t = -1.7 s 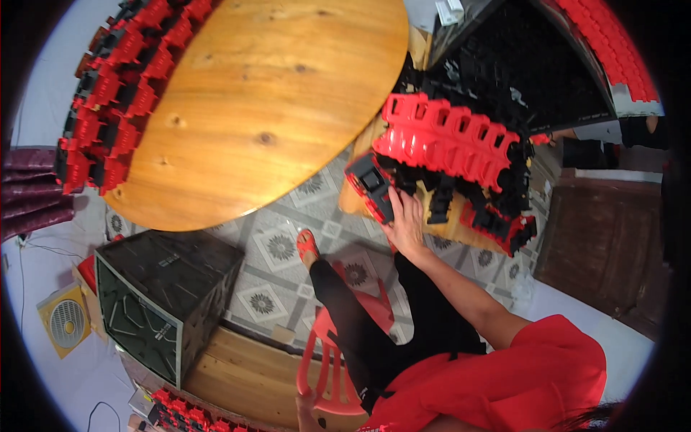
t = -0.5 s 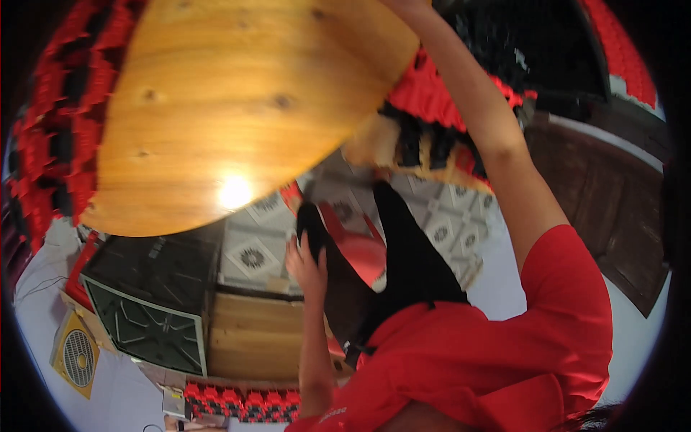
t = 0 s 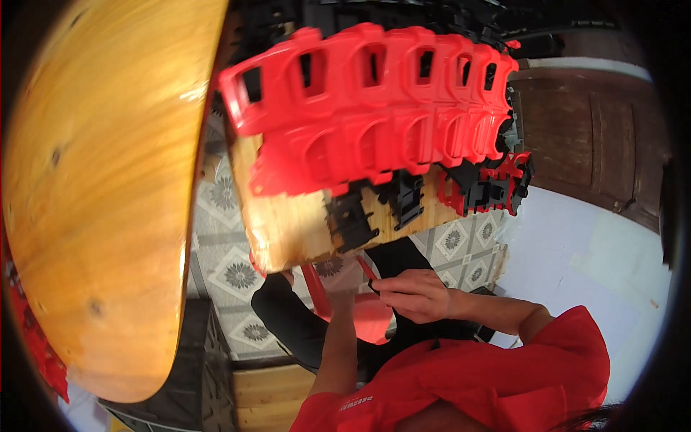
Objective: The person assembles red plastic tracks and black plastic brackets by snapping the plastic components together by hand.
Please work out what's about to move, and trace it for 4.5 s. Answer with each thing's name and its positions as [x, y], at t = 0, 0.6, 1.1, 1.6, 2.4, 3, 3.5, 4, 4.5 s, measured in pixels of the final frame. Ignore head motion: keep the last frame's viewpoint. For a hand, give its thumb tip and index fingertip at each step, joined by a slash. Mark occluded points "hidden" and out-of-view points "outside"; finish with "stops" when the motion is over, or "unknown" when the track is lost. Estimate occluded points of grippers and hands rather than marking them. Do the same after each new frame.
red and black plastic assembly: [462, 189] [462, 189] [462, 189] [471, 173] [61, 305] hidden hidden hidden hidden
red and black plastic assembly: [514, 181] [514, 181] [514, 181] [520, 184] [542, 216] hidden hidden hidden hidden
left hand: [355, 273]/[350, 262] [359, 259]/[363, 241] [417, 269]/[426, 252] [474, 182]/[507, 174] [109, 290]/[88, 414] unknown
right hand: [389, 299]/[382, 293] [390, 247]/[396, 242] [537, 211]/[553, 208] [491, 191]/[525, 186] [500, 248]/[597, 178] unknown

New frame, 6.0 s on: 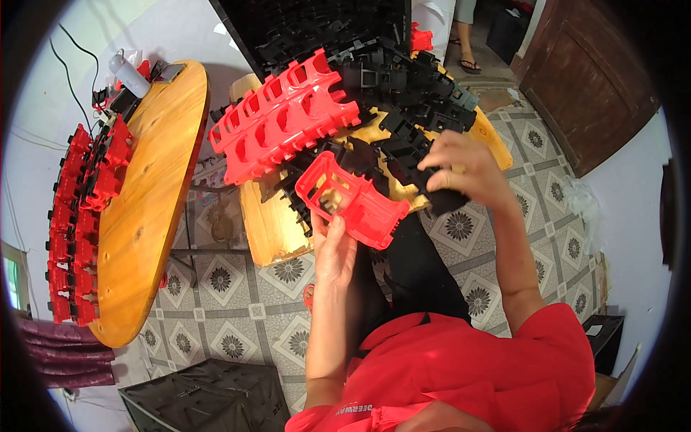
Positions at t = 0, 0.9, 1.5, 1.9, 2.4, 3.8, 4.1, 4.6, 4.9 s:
red plastic shell: [351, 201] [342, 205] [331, 210] [107, 224] [107, 215] [106, 209] stops
red plastic shell: [324, 95] [324, 95] [324, 95] [324, 95] [324, 95] [327, 98] [366, 65] [326, 199] [328, 208]
black plastic bracket: [423, 173] [357, 199] [342, 207] [101, 212] [100, 211] [91, 206] stops
black plastic bracket: hidden [394, 153] [394, 153] [394, 153] [394, 153] [394, 153] [394, 153] [391, 162] [388, 129]
left hand: [342, 217]/[322, 190] [343, 218]/[327, 183] [339, 223]/[270, 197] [88, 220]/[96, 222] [84, 222]/[92, 224] [294, 141]/[259, 119] [321, 135]/[291, 102] [311, 229]/[295, 185] [302, 238]/[302, 189]
right hand: [427, 185]/[426, 169] [373, 237]/[371, 212] [345, 207]/[337, 163] [388, 230]/[377, 201] [393, 230]/[385, 210] [350, 123]/[355, 98] [388, 102]/[390, 92] [396, 146]/[387, 135] [413, 135]/[412, 122]

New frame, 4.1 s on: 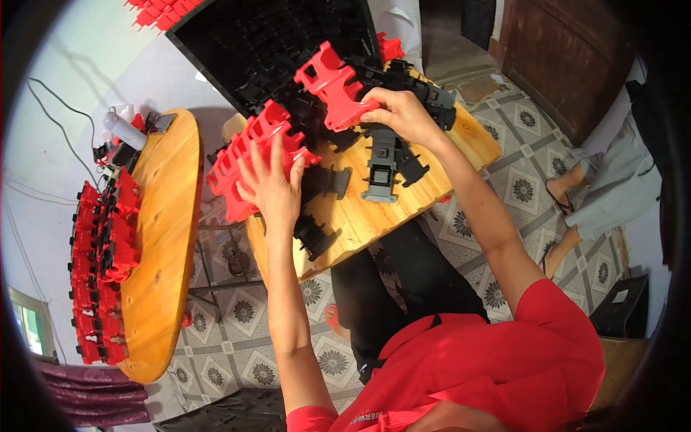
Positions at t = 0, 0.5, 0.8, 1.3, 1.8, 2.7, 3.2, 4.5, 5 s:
red plastic shell: [336, 87] [318, 223] [322, 230] [321, 226] [322, 218] [128, 308] [123, 284] stops
red plastic shell: [283, 135] [283, 135] [283, 135] [283, 135] [283, 135] [283, 135] [283, 135] [327, 215] [335, 223]
black plastic bracket: [381, 165] [380, 175] [367, 145] [324, 207] [319, 199] [115, 309] [107, 285] stops
black plastic bracket: [408, 163] [408, 163] [408, 163] [408, 163] [408, 163] [408, 163] [408, 163] [402, 155] [344, 202]
left hand: [307, 162]/[273, 137] [307, 252]/[290, 213] [300, 262]/[298, 216] [327, 246]/[302, 208] [322, 242]/[277, 219] [108, 305]/[112, 304] [98, 302]/[107, 322] [302, 236]/[306, 206] [333, 230]/[316, 197]
right hand: [363, 119]/[362, 109] [382, 158]/[370, 150] [391, 147]/[387, 135] [350, 230]/[357, 216] [342, 223]/[342, 196] [348, 251]/[335, 215] [371, 227]/[365, 209] [405, 169]/[400, 157] [374, 229]/[362, 218]

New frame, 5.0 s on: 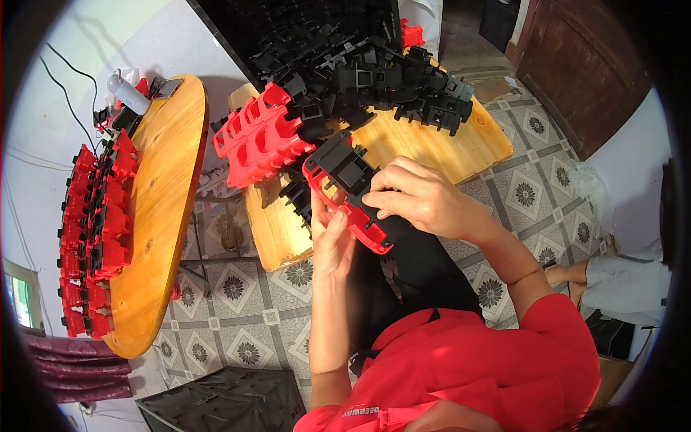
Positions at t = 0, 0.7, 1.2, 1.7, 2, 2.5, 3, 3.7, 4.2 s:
red plastic shell: [343, 203] [349, 200] [331, 199] [326, 201] [213, 262] [115, 287] [110, 292] stops
red plastic shell: [281, 123] [281, 123] [281, 123] [281, 123] [281, 123] [281, 123] [274, 125] [300, 151] [240, 276]
red plastic shell: [257, 138] [257, 138] [257, 138] [257, 138] [257, 138] [257, 138] [257, 138] [276, 130] [283, 136]
red plastic shell: [235, 152] [235, 152] [235, 152] [235, 152] [235, 152] [235, 152] [235, 152] [258, 131] [258, 152]
black plastic bracket: [356, 181] [350, 193] [334, 189] [330, 195] [214, 261] [99, 287] [95, 295] stops
black plastic bracket: [299, 198] [299, 198] [299, 198] [299, 198] [299, 198] [299, 198] [299, 198] [299, 198] [303, 213]
left hand: [343, 210]/[325, 175] [335, 195]/[319, 171] [314, 183]/[292, 169] [326, 194]/[280, 181] [205, 269]/[160, 275] [83, 301]/[90, 291] [266, 162]/[246, 144] [303, 158]/[249, 134] [218, 304]/[228, 270]
right hand: [386, 212]/[376, 199] [365, 189]/[350, 144] [356, 221]/[342, 193] [347, 201]/[336, 159] [360, 231]/[329, 153] [372, 201]/[360, 198] [288, 151]/[289, 135] [353, 192]/[346, 175] [332, 236]/[320, 229]

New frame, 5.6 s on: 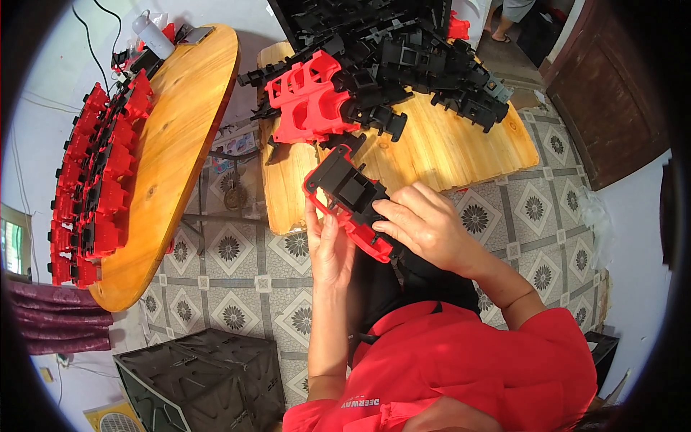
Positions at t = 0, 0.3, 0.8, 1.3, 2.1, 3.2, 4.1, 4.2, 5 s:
red plastic shell: [343, 212] [336, 211] [330, 201] [129, 250] [104, 272] stops
red plastic shell: [323, 96] [323, 96] [323, 96] [323, 96] [323, 96] [345, 148] [328, 216] [334, 218] [378, 190]
black plastic bracket: [354, 193] [346, 198] [327, 198] [122, 243] [86, 274] stops
black plastic bracket: hidden hidden hidden hidden hidden [408, 59] [442, 123] [435, 136] [421, 148]
left hand: [331, 214]/[315, 188] [332, 221]/[306, 187] [320, 200]/[281, 185] [111, 257]/[102, 264] [87, 304]/[94, 312] [347, 154]/[302, 135] [300, 225]/[312, 194] [305, 226]/[316, 195] [363, 198]/[334, 171]
right hand: [382, 227]/[384, 207] [373, 232]/[373, 204] [338, 178]/[328, 143] [404, 177]/[392, 146] [406, 176]/[403, 157] [399, 61]/[410, 53] [467, 124]/[455, 114] [464, 132]/[455, 132] [440, 150]/[440, 135]

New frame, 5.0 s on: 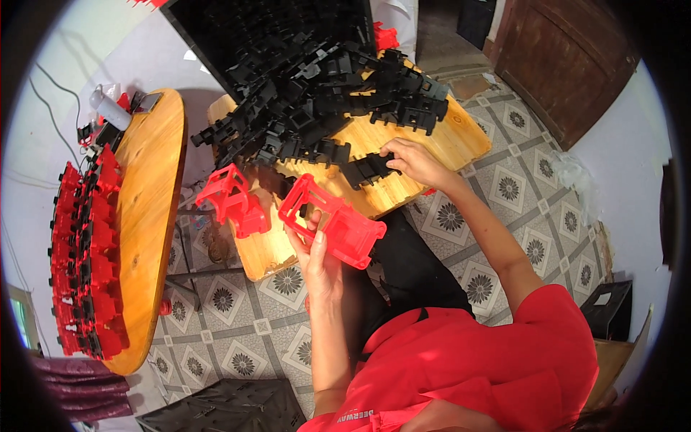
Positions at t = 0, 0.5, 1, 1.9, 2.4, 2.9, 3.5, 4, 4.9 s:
red plastic shell: [333, 221] [329, 221] [322, 222] [141, 150] [148, 125] [132, 132] stops
red plastic shell: [234, 201] [234, 201] [234, 201] [234, 201] [234, 201] [237, 199] [294, 299] [282, 261] [295, 250]
black plastic bracket: [369, 168] [336, 203] [326, 213] [136, 137] [136, 117] [122, 123] stops
black plastic bracket: [276, 183] [276, 183] [276, 183] [276, 183] [276, 183] [279, 184] [283, 186] [313, 201] [294, 255]
left hand: [318, 233]/[291, 212] [322, 225]/[295, 205] [325, 228]/[289, 207] [125, 138]/[118, 164] [113, 126]/[127, 153] [124, 153]/[119, 155] [273, 302]/[271, 275] [262, 280]/[248, 257] [294, 261]/[265, 239]
right hand: [388, 166]/[385, 152] [364, 228]/[366, 210] [359, 233]/[358, 208] [344, 204]/[332, 172] [396, 240]/[388, 223] [230, 185]/[217, 171] [277, 195]/[268, 181] [313, 184]/[314, 174] [313, 248]/[317, 226]

